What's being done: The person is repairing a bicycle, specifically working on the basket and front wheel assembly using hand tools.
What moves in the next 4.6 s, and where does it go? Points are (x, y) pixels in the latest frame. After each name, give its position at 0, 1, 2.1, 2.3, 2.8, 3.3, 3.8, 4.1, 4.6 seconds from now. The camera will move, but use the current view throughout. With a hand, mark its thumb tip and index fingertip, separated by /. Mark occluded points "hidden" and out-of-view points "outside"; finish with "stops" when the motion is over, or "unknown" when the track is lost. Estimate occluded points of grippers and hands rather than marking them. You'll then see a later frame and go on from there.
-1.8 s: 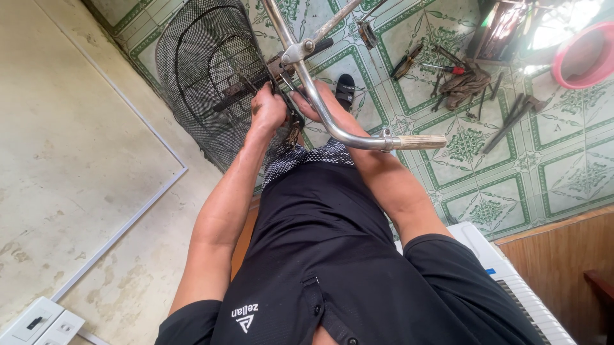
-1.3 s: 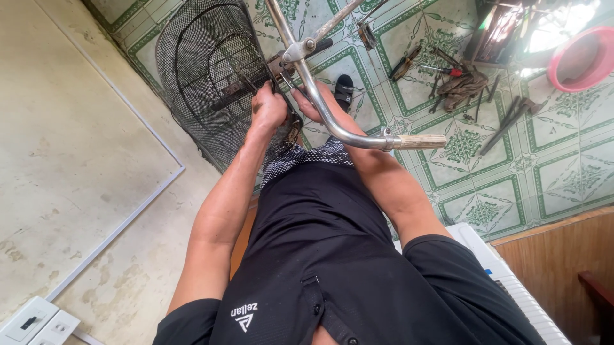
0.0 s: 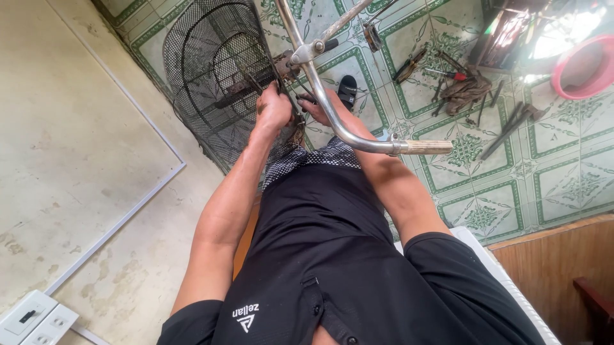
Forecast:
open-end metal wrench: (254, 83) (254, 84) (265, 92) (265, 95) (267, 95) stops
dark metal pliers: (305, 96) (304, 94) (319, 96) (320, 98) (319, 98) (318, 96) (327, 98) (323, 93) (321, 93)
black wire mesh basket: (223, 79) (222, 79) (237, 80) (240, 85) (241, 85) (242, 82) stops
silver bicycle: (307, 54) (306, 54) (320, 55) (323, 56) stops
left hand: (281, 94)/(277, 80) (281, 96)/(276, 80) (292, 98)/(292, 85) (293, 101)/(294, 86) (296, 101)/(296, 89) (297, 100)/(292, 84) stops
right hand: (300, 103)/(300, 96) (301, 100)/(311, 100) (315, 102)/(317, 95) (316, 103)/(318, 100) (314, 105)/(316, 99) (313, 102)/(311, 94) (323, 105)/(324, 96) (319, 99)/(323, 98) (316, 97)/(322, 100)

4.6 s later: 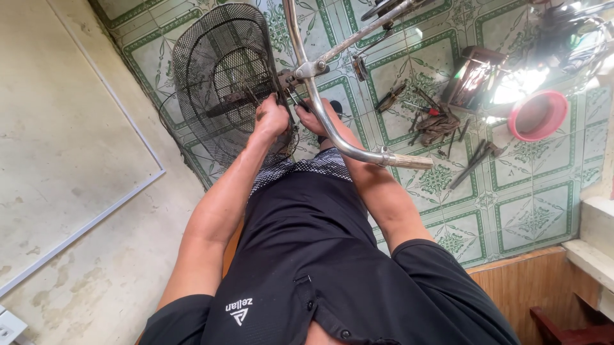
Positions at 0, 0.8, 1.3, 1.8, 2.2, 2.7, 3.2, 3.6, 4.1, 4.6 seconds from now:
right hand: (296, 107)/(302, 111) (293, 109)/(294, 104) (295, 101)/(296, 100) (299, 114)/(303, 111) (296, 110)/(299, 108) (295, 110)/(296, 103) (290, 104)/(293, 102) (296, 111)/(303, 110) (293, 109)/(300, 109) (289, 112)/(291, 103)

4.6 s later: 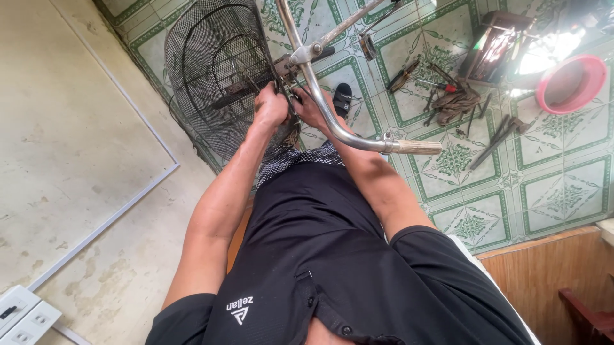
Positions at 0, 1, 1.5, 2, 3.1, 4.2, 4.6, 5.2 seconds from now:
open-end metal wrench: (252, 85) (251, 85) (247, 86) (249, 87) (250, 89) (261, 86) (252, 84) (237, 68)
dark metal pliers: (296, 95) (296, 92) (299, 91) (295, 90) (296, 78) (300, 77) (305, 78) (462, 81)
black wire mesh basket: (224, 75) (222, 75) (218, 75) (221, 77) (221, 77) (232, 82) (254, 55) (254, 55)
silver bicycle: (306, 54) (305, 55) (302, 55) (304, 56) (303, 55) (312, 54) (340, 21) (340, 21)
left hand: (279, 94)/(276, 81) (278, 95)/(273, 81) (275, 96)/(267, 81) (275, 97)/(268, 83) (279, 99)/(271, 83) (278, 81)/(277, 74) (269, 81)/(259, 76) (252, 56)/(237, 34)
right hand: (292, 101)/(293, 91) (291, 97)/(293, 91) (305, 94)/(308, 94) (284, 79)/(288, 87) (284, 76)/(285, 76) (288, 78)/(284, 77) (295, 80)/(298, 79) (443, 79)/(445, 72)

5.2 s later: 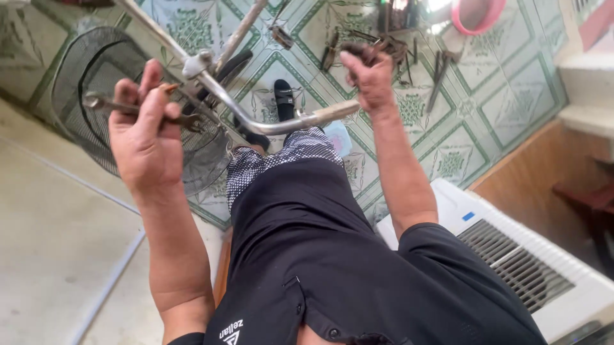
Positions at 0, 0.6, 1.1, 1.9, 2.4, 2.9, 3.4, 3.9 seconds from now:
open-end metal wrench: (144, 110) (396, 107) (430, 105) (422, 72) (342, 111) (317, 118) (290, 126) (261, 134)
dark metal pliers: (360, 53) (462, 121) (488, 122) (470, 74) (415, 70) (424, 47) (518, 32) (274, 165)
small rusty bolt: (169, 88) (431, 106) (463, 104) (450, 71) hidden hidden hidden hidden
left hand: (155, 95)/(131, 81) (419, 99)/(417, 83) (453, 96)/(453, 87) (443, 70)/(442, 66) (351, 109)/(351, 120) (357, 109)/(348, 105) (248, 161)/(250, 151) (265, 131)/(272, 123)
right hand: (344, 56)/(343, 51) (434, 118)/(446, 104) (464, 114)/(476, 103) (463, 67)/(461, 74) (408, 64)/(405, 74) (424, 46)/(419, 47) (504, 19)/(501, 29) (272, 179)/(269, 161)

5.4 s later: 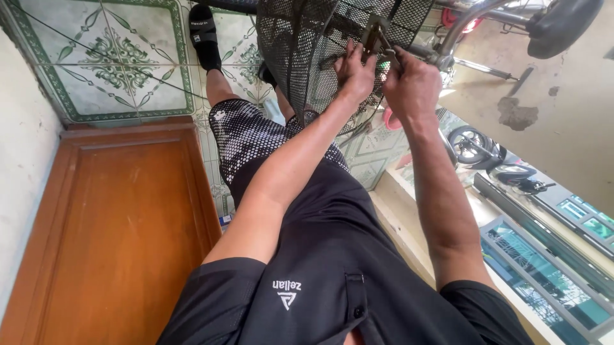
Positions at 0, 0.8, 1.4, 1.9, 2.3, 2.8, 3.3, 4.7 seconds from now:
open-end metal wrench: hidden hidden hidden hidden hidden hidden (344, 71) (331, 77)
dark metal pliers: (389, 52) (388, 49) (385, 70) (358, 124) (340, 104) (342, 91) (344, 77) (340, 71)
black wire mesh basket: (331, 48) (336, 38) (321, 46) (278, 30) (292, 30) (314, 46) (304, 64) (290, 51)
silver bicycle: (441, 56) (441, 56) (423, 69) (402, 71) (433, 89) (446, 100) (426, 101) (417, 96)
left hand: (375, 58)/(362, 44) (371, 63)/(357, 42) (371, 45)/(358, 33) (336, 49)/(339, 53) (356, 58)/(346, 58) (363, 90)/(354, 68) (348, 80)/(342, 79) (342, 72)/(333, 74)
right hand: (397, 61)/(394, 49) (397, 57)/(393, 47) (384, 74)/(392, 56) (352, 125)/(359, 115) (340, 107)/(337, 106) (340, 90)/(340, 75) (343, 83)/(339, 76) (343, 74)/(337, 78)

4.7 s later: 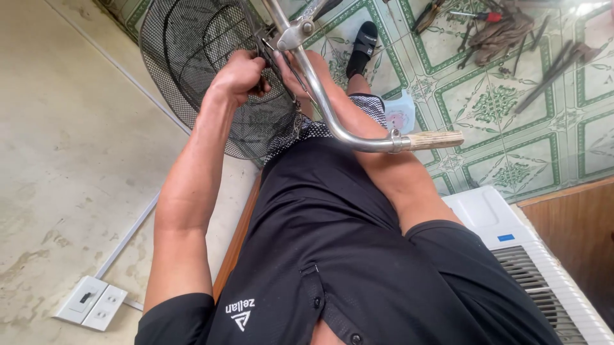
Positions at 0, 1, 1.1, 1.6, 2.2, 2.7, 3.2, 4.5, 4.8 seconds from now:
black wire mesh basket: (213, 72) (219, 62) (219, 61) (221, 61) (222, 61) (217, 61) (215, 69) (217, 60) (218, 59)
silver bicycle: (296, 34) (302, 36) (302, 36) (305, 39) (308, 43) (309, 41) (301, 41) (305, 39) (306, 41)
right hand: (277, 57)/(284, 62) (274, 46)/(274, 51) (276, 43)/(275, 50) (279, 48)/(278, 59) (280, 56)/(280, 63) (292, 68)/(289, 61) (296, 70)/(301, 74) (280, 64)/(277, 59) (284, 69)/(284, 64)

